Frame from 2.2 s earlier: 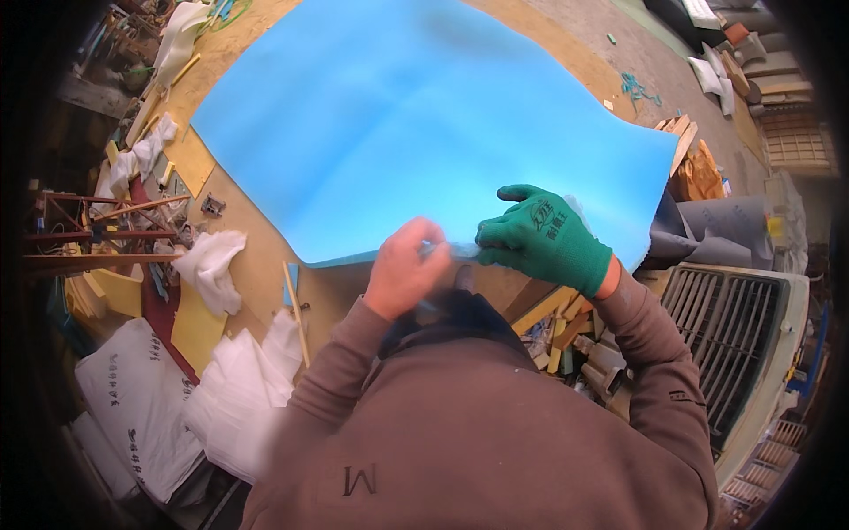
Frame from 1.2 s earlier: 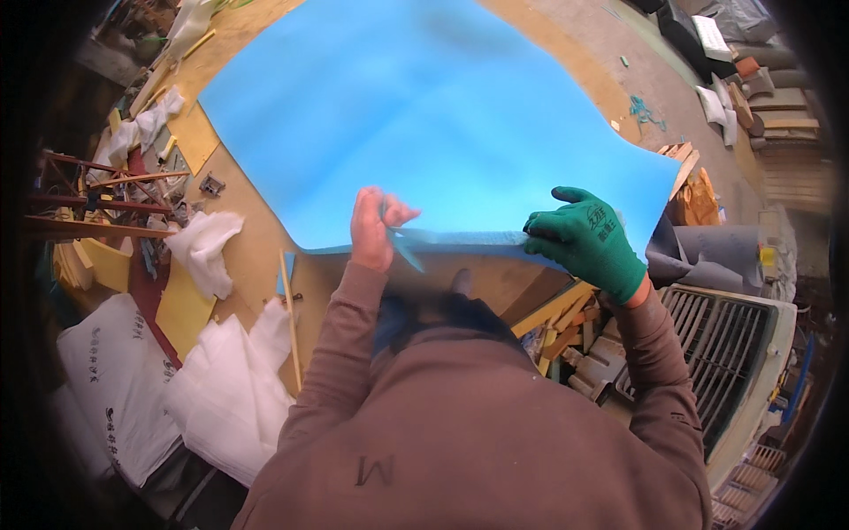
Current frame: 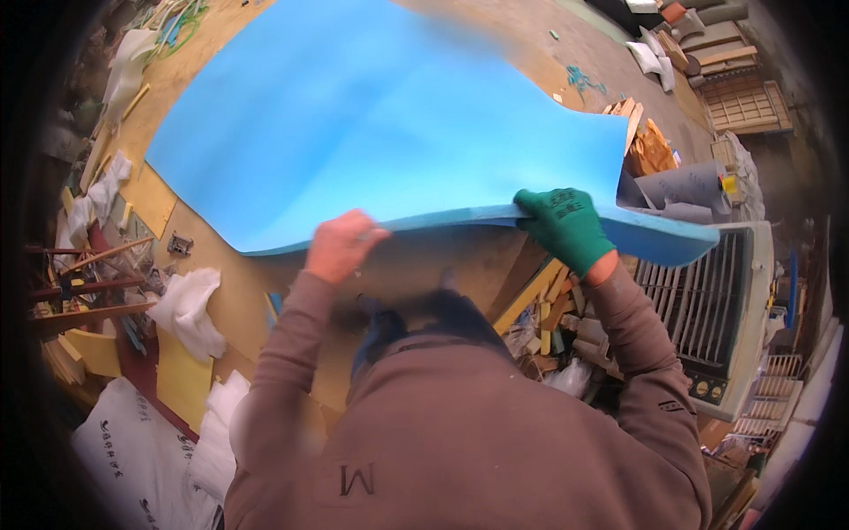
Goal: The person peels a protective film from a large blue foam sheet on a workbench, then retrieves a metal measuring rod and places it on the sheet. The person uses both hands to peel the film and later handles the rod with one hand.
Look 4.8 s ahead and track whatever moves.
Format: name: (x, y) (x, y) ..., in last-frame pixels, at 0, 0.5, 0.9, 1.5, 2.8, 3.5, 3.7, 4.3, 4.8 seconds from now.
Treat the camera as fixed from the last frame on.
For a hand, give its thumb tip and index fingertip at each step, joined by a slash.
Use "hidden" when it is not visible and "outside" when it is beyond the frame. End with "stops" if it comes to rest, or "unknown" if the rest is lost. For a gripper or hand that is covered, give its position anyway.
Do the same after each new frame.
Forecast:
large blue foam sheet: (378, 109) (370, 105) (398, 101) (439, 85) (412, 89) (417, 83) stops
left hand: (382, 234)/(371, 232) (435, 222)/(429, 218) (454, 212)/(455, 207) (457, 194)/(452, 190) (435, 201)/(428, 184) (441, 192)/(444, 183) (441, 190)/(443, 182) (433, 189)/(436, 177) (440, 189)/(446, 176)
right hand: (526, 213)/(523, 205) (534, 215)/(533, 210) (518, 211)/(519, 206) (520, 193)/(519, 180) (501, 202)/(505, 189) (466, 190)/(474, 191) stops

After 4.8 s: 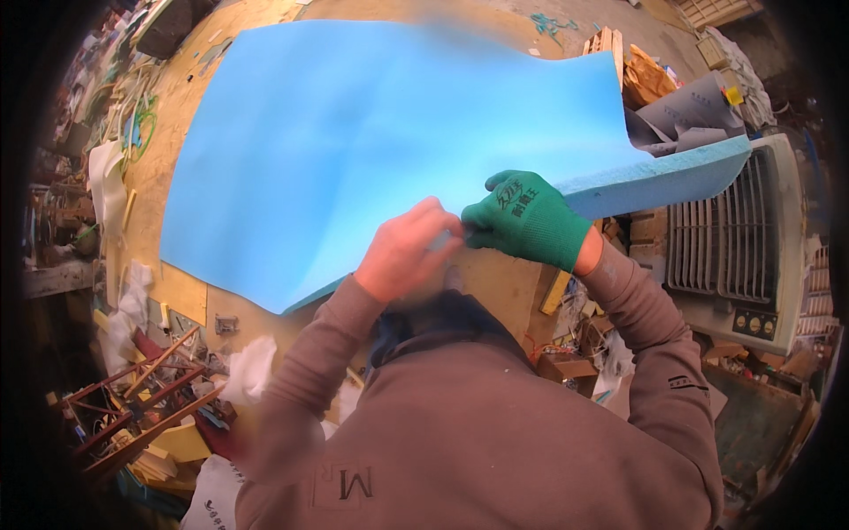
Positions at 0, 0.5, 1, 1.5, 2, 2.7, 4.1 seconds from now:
large blue foam sheet: (391, 135) (392, 137) (384, 139) (391, 136) (387, 138) (355, 146) (368, 137)
thin blue film strip: (442, 240) (441, 247) (437, 251) (430, 252) (401, 264) (388, 258) (399, 243)
left hand: (452, 244)/(453, 233) (443, 247)/(440, 242) (457, 246)/(447, 245) (436, 244)/(431, 248) (411, 249)/(409, 254) (359, 219)/(362, 222) (416, 242)/(415, 234)
right hand: (474, 234)/(484, 228) (473, 240)/(485, 227) (475, 234)/(487, 227) (475, 238)/(482, 234) (478, 235)/(487, 224) (492, 227)/(505, 221) (471, 227)/(461, 222)

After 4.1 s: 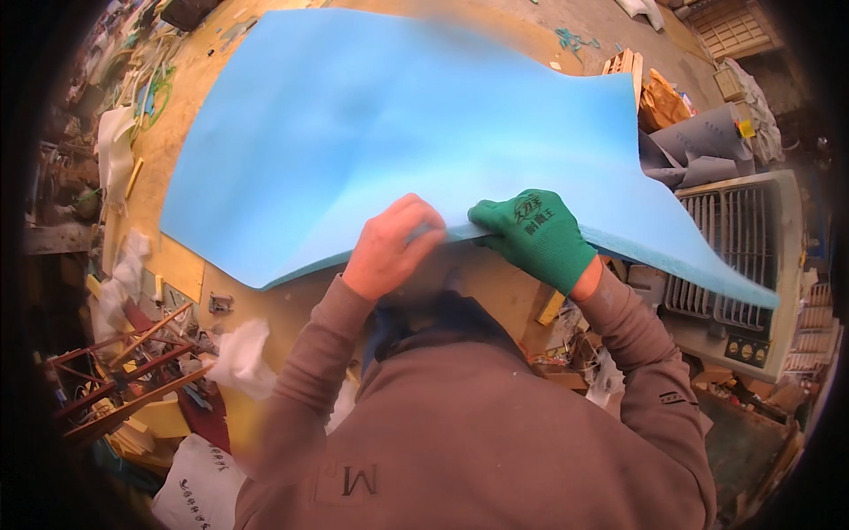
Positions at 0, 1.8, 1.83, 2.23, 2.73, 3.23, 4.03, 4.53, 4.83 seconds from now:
thin blue film strip: (419, 235) (432, 240) (432, 240) (431, 246) (420, 246) (409, 246) (401, 252) (396, 256) (373, 262)
left hand: (437, 236)/(436, 227) (441, 240)/(438, 233) (437, 238)/(434, 232) (438, 242)/(434, 235) (437, 242)/(435, 235) (419, 241)/(415, 237) (436, 243)/(426, 241) (403, 245)/(396, 246) (373, 244)/(365, 247)
right hand: (492, 227)/(484, 220) (473, 235)/(478, 219) (474, 235)/(479, 220) (476, 233)/(480, 218) (470, 235)/(473, 225) (471, 242)/(478, 226) (475, 243)/(473, 229) (474, 238)/(484, 226) (484, 236)/(488, 217)

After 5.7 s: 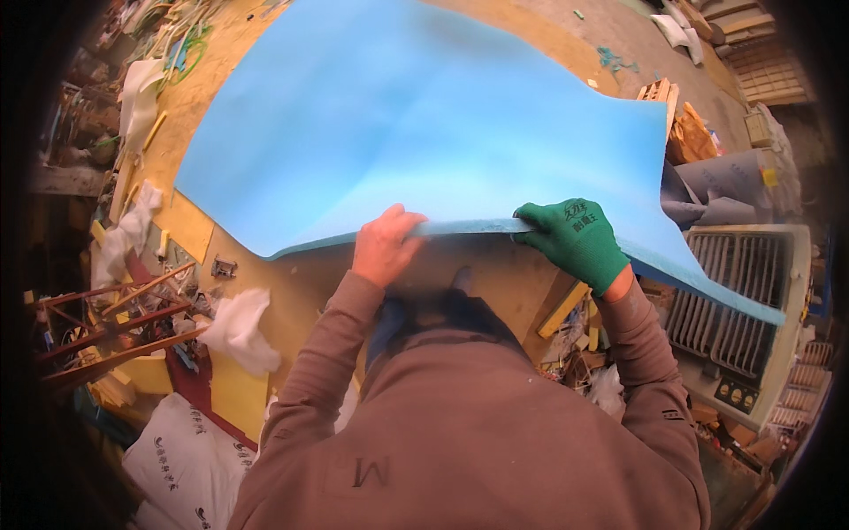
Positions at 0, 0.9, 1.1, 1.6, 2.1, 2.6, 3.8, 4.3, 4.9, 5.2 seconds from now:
large blue foam sheet: (421, 119) (411, 108) (409, 108) (402, 108) (394, 111) (397, 96) (393, 71) (386, 74) (381, 70) (373, 68)
thin blue film strip: hidden (387, 239) (422, 218) (329, 222) (337, 218) (321, 192) hidden (312, 128) (291, 168) (324, 146)
left hand: (424, 240)/(422, 223) (404, 205)/(403, 209) (409, 176)/(420, 194) (344, 167)/(340, 160) (427, 213)/(426, 200) (416, 185)/(420, 178) (362, 160)/(362, 145) (377, 145)/(376, 132) (283, 128)/(290, 136) (312, 91)/(320, 102)
right hand: (522, 239)/(525, 215) (488, 216)/(489, 213) (485, 220)/(485, 216) (502, 212)/(503, 203) (459, 215)/(454, 193) (452, 193)/(451, 183) (462, 151)/(465, 139) (413, 154)/(406, 130) (436, 139)/(430, 124) (434, 148)/(428, 131)

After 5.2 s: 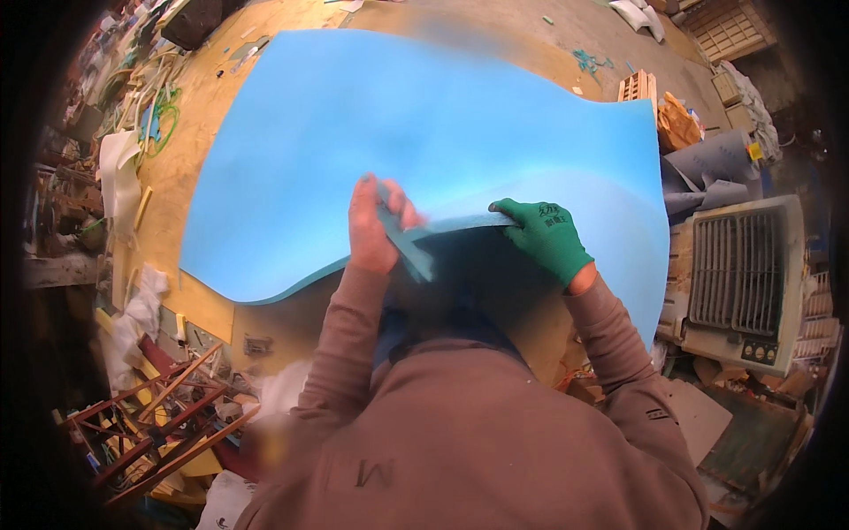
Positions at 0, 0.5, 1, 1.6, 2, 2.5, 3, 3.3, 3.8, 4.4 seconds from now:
large blue foam sheet: (427, 143) (420, 140) (408, 137) (387, 133) (372, 137) (367, 128) (396, 120) (393, 118) (365, 113) (368, 113)
thin blue film strip: (405, 242) (385, 250) (363, 244) (335, 236) (384, 216) hidden hidden hidden (296, 218) (330, 198)
left hand: (375, 181)/(387, 193) (399, 249)/(393, 235) (407, 231)/(396, 224) (331, 207)/(338, 214) (395, 218)/(396, 207) (375, 215)/(374, 212) (374, 215)/(375, 201) (352, 216)/(353, 200) (296, 220)/(301, 206) (341, 199)/(341, 182)
right hand: (509, 225)/(499, 208) (523, 223)/(510, 196) (459, 226)/(444, 204) (476, 206)/(457, 188) (455, 212)/(440, 195) (441, 194)/(428, 180) (432, 175)/(424, 165) (441, 166)/(434, 159) (470, 156)/(461, 147) (459, 164)/(450, 154)

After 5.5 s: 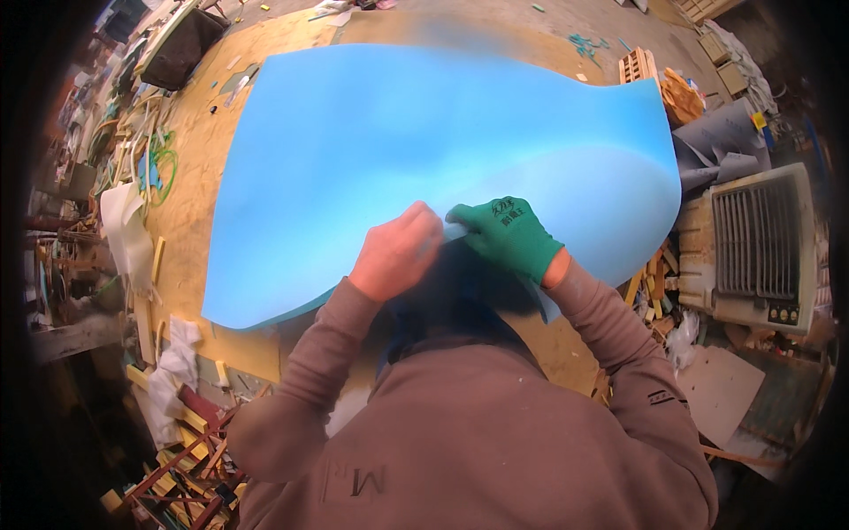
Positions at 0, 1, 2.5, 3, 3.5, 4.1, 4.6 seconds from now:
large blue foam sheet: (438, 156) (434, 153) (427, 151) (424, 151) (422, 150) (419, 151) (412, 150)
thin blue film strip: hidden hidden hidden hidden hidden (388, 245) (380, 287)
left hand: (434, 240)/(433, 233) (420, 242)/(426, 240) (418, 231)/(413, 223) (415, 241)/(414, 233) (417, 240)/(417, 225) (405, 244)/(406, 238) (385, 249)/(377, 241)
right hand: (467, 230)/(458, 221) (461, 222)/(458, 213) (448, 228)/(436, 210) (443, 229)/(440, 224) (439, 227)/(439, 222) (446, 224)/(439, 215) (451, 218)/(446, 211)

